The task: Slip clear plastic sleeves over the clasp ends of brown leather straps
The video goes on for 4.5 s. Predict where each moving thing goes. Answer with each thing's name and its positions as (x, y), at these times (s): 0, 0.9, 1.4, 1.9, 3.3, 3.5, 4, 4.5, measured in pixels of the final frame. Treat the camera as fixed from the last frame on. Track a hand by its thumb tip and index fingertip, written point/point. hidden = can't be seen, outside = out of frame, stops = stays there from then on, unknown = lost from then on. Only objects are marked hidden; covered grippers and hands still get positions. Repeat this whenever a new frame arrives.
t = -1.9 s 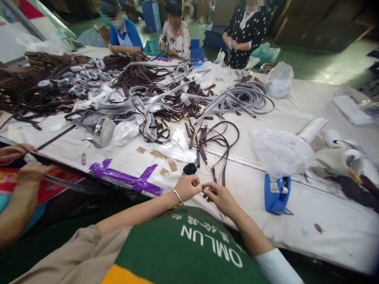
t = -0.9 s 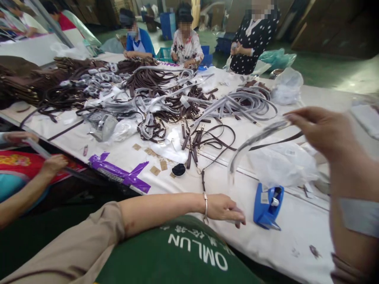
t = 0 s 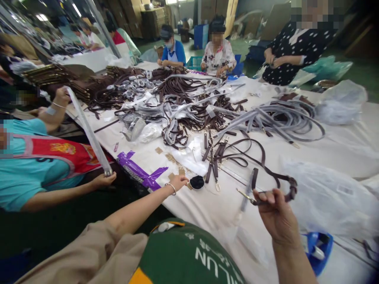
brown leather strap with gold clasps: (284, 180) (240, 187) (233, 179) (217, 174) (217, 179) (229, 170) (219, 169) (212, 183)
clear plastic sleeve: (244, 205) (227, 181) stops
clear plastic sleeve: hidden (195, 153) (191, 149) (181, 142) (194, 187) (196, 196) (190, 204) (190, 197)
left hand: (186, 183)/(188, 183) (199, 145)/(197, 147) unknown
right hand: (280, 197)/(275, 191) (225, 200)/(224, 201) (214, 186)/(215, 188) (201, 178)/(197, 179) (208, 188)/(210, 185) (249, 193)/(229, 184) (249, 191)/(216, 181) (208, 189)/(202, 173)

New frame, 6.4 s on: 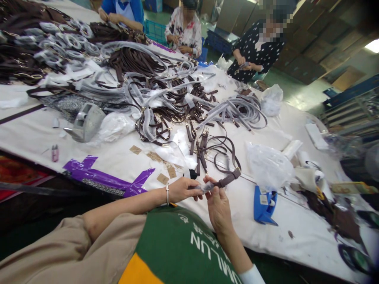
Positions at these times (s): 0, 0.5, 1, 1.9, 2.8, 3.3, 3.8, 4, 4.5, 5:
brown leather strap with gold clasps: (228, 179) (227, 179) (219, 183) (223, 182) (234, 172) (209, 174) (213, 174) (212, 176) (209, 178) (210, 179)
clear plastic sleeve: (207, 188) (203, 187) (201, 187) (207, 184) (201, 174) (186, 184) (184, 179) stops
left hand: (205, 194)/(203, 198) (199, 195)/(196, 195) (198, 193)/(201, 191) (211, 185)/(209, 181) unknown
right hand: (217, 187)/(211, 179) (220, 183)/(217, 178) (223, 182)/(218, 177) (209, 188)/(211, 178) (226, 174)/(228, 169) (203, 180)/(200, 175) (204, 180)/(201, 176) (202, 181)/(199, 178) (198, 183)/(197, 179) (198, 183)/(197, 179)

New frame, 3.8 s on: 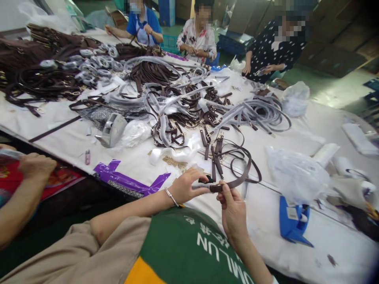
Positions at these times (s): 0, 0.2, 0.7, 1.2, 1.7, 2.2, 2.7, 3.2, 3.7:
brown leather strap with gold clasps: (235, 182) (233, 184) (229, 186) (230, 188) (230, 188) (230, 189) (229, 189) (228, 188) (227, 184)
left hand: (209, 192)/(208, 185) (207, 189)/(204, 189) (205, 193)/(203, 192) (205, 188)/(204, 189) (205, 190)/(202, 190) (205, 190)/(202, 191) (202, 190)/(200, 190) (204, 192)/(201, 192) (204, 193)/(202, 193)
right hand: (224, 188)/(220, 183) (222, 188)/(218, 185) (218, 191)/(215, 186) (217, 191)/(216, 187) (217, 191)/(215, 187) (216, 192)/(215, 188) (210, 196)/(210, 189) (207, 195)/(207, 191) (208, 195)/(207, 192)

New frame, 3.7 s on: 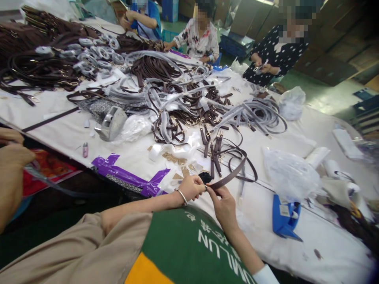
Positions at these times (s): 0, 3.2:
brown leather strap with gold clasps: (227, 179) (265, 213)
clear plastic sleeve: (205, 187) (253, 245)
left hand: (205, 187)/(203, 188) (272, 221)/(256, 214)
right hand: (210, 189)/(208, 187) (262, 238)/(257, 234)

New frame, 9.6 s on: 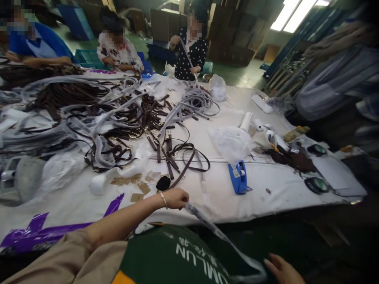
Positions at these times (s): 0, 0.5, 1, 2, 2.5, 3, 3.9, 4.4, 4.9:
brown leather strap with gold clasps: (185, 172) (193, 167) (196, 169) (213, 178) (211, 181) (200, 185) (227, 232) (250, 270) (232, 272)
clear plastic sleeve: (201, 175) (208, 170) (224, 191) (239, 192) (245, 197) (234, 210) hidden hidden hidden
clear plastic sleeve: (220, 234) (199, 208) (208, 204) (220, 195) (227, 204) (218, 213) (248, 245) (269, 263) (241, 264)
left hand: (186, 206)/(187, 207) (192, 202)/(191, 203) (205, 200)/(201, 199) (214, 185)/(214, 194) (223, 195)/(220, 189) (216, 198)/(213, 199) (208, 228)/(211, 222) (252, 250)/(261, 238) (247, 282)/outside
right hand: (266, 257)/(266, 256) (202, 182)/(205, 175) (233, 211)/(231, 209) (232, 202)/(226, 195) (238, 206)/(234, 196) (224, 212)/(227, 200) (252, 246)/(250, 247) outside (245, 274)/(244, 275)

